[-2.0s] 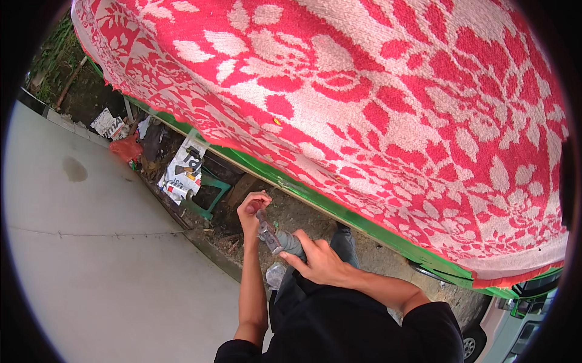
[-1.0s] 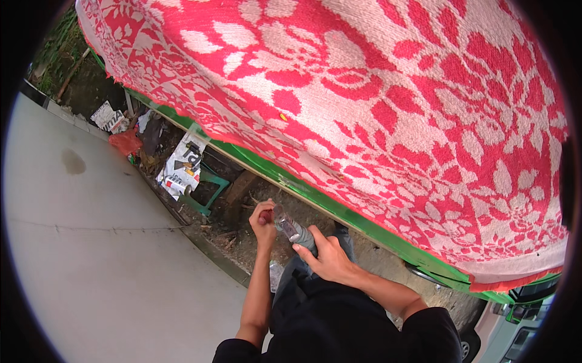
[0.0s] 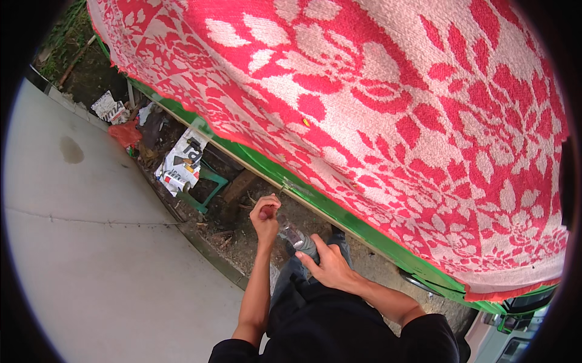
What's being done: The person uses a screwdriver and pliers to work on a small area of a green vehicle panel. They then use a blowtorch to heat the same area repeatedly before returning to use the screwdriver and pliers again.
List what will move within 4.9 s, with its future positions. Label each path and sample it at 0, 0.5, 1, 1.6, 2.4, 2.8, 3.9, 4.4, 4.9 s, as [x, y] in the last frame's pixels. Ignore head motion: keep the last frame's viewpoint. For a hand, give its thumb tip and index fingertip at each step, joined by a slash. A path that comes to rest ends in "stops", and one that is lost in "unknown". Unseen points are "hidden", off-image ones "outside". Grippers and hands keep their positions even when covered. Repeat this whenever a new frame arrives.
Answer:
red-handled screwdriver: [267, 211] [265, 204] [275, 204] [272, 200] [268, 214] [276, 216] [270, 212] [262, 197] [265, 206]
hammer with grey wrapped handle: [306, 246] [305, 244] [307, 245] [306, 244] [307, 248] [302, 259] [304, 261] [281, 270] [290, 249]
left hand: [277, 207]/[277, 204] [274, 203]/[274, 199] [280, 207]/[282, 200] [277, 202]/[280, 195] [275, 212]/[279, 208] [284, 212]/[280, 213] [278, 211]/[276, 209] [267, 198]/[269, 196] [275, 206]/[273, 202]
right hand: [297, 255]/[308, 239] [297, 254]/[307, 242] [299, 254]/[310, 240] [298, 254]/[308, 240] [299, 257]/[307, 243] [293, 273]/[301, 252] [295, 274]/[303, 256] [273, 289]/[284, 263] [285, 265]/[298, 247]

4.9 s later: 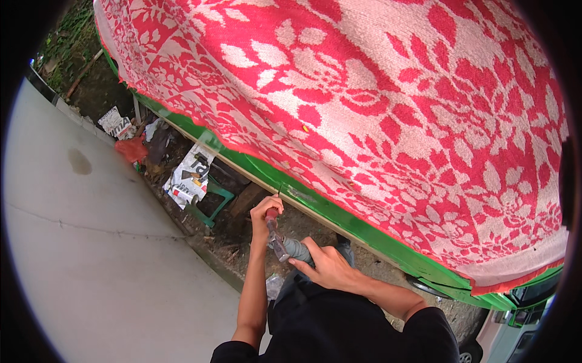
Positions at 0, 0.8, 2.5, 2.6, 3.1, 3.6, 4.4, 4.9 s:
red-handled screwdriver: [272, 212] [261, 209] [280, 211] [274, 218] stops
hammer with grey wrapped handle: [296, 250] [281, 259] [303, 237] [308, 251] [307, 250] [305, 251] [312, 244] [313, 249]
left hand: [281, 213]/[279, 208] [269, 209]/[269, 206] [277, 217]/[280, 212] [276, 219]/[279, 213] [284, 216]/[282, 213] [289, 211]/[283, 212] [279, 220]/[280, 216] [281, 218]/[283, 213]
right hand: [291, 264]/[303, 248] [278, 273]/[287, 256] [299, 255]/[315, 241] [303, 264]/[316, 250] [300, 263]/[312, 248] [299, 265]/[310, 250] [308, 257]/[321, 243] [307, 262]/[319, 250]

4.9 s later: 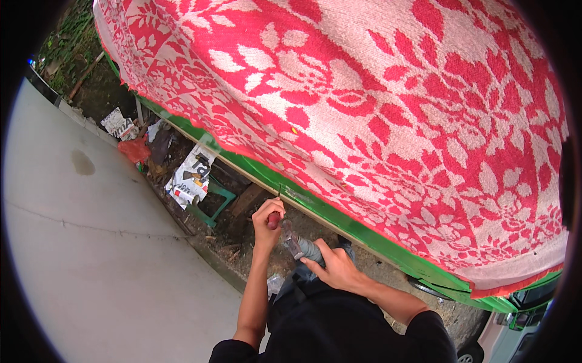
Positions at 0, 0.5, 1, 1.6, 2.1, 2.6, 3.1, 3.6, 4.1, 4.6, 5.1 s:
red-handled screwdriver: [274, 218] [272, 213] [284, 222] [299, 225] [301, 230] [292, 224] [301, 229] [261, 201] [258, 190] [274, 184] [249, 195]
hammer with grey wrapped handle: [308, 250] [307, 252] [308, 254] [323, 258] [331, 263] [330, 252] [337, 263] [327, 250] [314, 214] [296, 190] [319, 205]
left hand: [279, 219]/[279, 214] [280, 215]/[280, 210] [294, 220]/[289, 218] [305, 226]/[301, 221] [306, 228]/[303, 226] [295, 221]/[294, 219] [302, 225]/[302, 223] [273, 198]/[271, 198] [266, 192]/[265, 189] [273, 191]/[277, 186] [259, 192]/[254, 190]
right hand: [302, 262]/[315, 250] [300, 265]/[311, 251] [301, 267]/[311, 252] [317, 269]/[322, 252] [323, 272]/[329, 256] [326, 268]/[334, 253] [330, 272]/[333, 257] [321, 260]/[327, 250] [301, 226]/[311, 212] [293, 204]/[307, 195] [316, 217]/[321, 203]

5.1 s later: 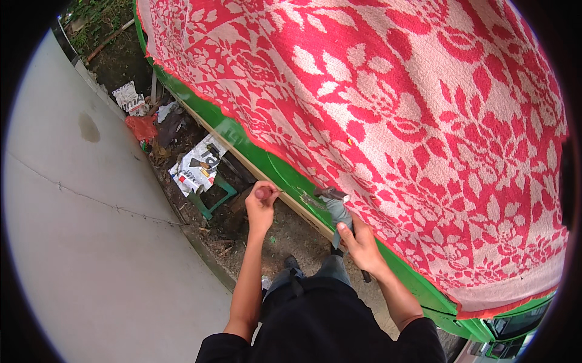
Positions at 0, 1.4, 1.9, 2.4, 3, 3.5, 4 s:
red-handled screwdriver: [264, 193] [173, 193] [191, 182] [203, 174] [199, 171] stops
hammer with grey wrapped handle: [339, 213] [189, 144] [194, 149] [192, 149] stops
left hand: [277, 192]/[273, 189] [173, 189]/[171, 193] [192, 180]/[190, 184] [209, 177]/[202, 175] [203, 179]/[198, 174] [199, 185]/[184, 187] [203, 189]/[192, 196]
right hand: [338, 223]/[341, 212] [208, 163]/[215, 164] [211, 166]/[215, 161] [214, 169]/[212, 159] [215, 169]/[211, 161] [213, 181]/[211, 174] [216, 181]/[212, 172]

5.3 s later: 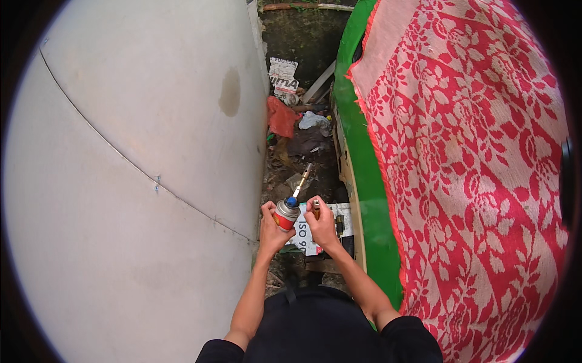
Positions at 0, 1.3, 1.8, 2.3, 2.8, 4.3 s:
gas canister blowtorch: [286, 216] [283, 217] [287, 223] [281, 233] [273, 248] [275, 253]
small yellow lighter: [316, 208] hidden [319, 224] [327, 224] [326, 224] [323, 214]
left hand: [295, 229]/[275, 204] [278, 226]/[277, 204] [282, 232]/[282, 210] [283, 240]/[276, 220] [279, 256]/[272, 236] [279, 260]/[274, 240]
right hand: [304, 210]/[308, 210] [306, 215]/[314, 215] [307, 221]/[318, 223] [327, 221]/[322, 226] [328, 218]/[323, 227] [328, 208]/[320, 220]

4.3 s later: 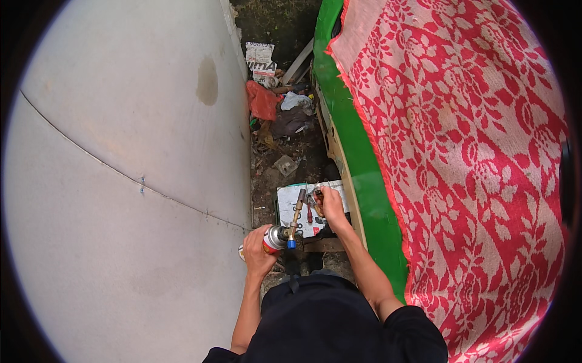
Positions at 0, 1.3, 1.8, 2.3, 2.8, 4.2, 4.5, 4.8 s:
gas canister blowtorch: [273, 240] [273, 230] stops
small yellow lighter: [317, 194] [319, 213] [303, 225] [307, 224] hidden hidden hidden hidden
left hand: [278, 247]/[270, 227] [276, 238]/[267, 218] stops
right hand: [321, 187]/[314, 200] [305, 211]/[314, 214] [291, 220]/[300, 222] [295, 218]/[299, 229] [298, 217]/[295, 230] [297, 218]/[289, 234] [293, 217]/[294, 231] [294, 217]/[293, 232]

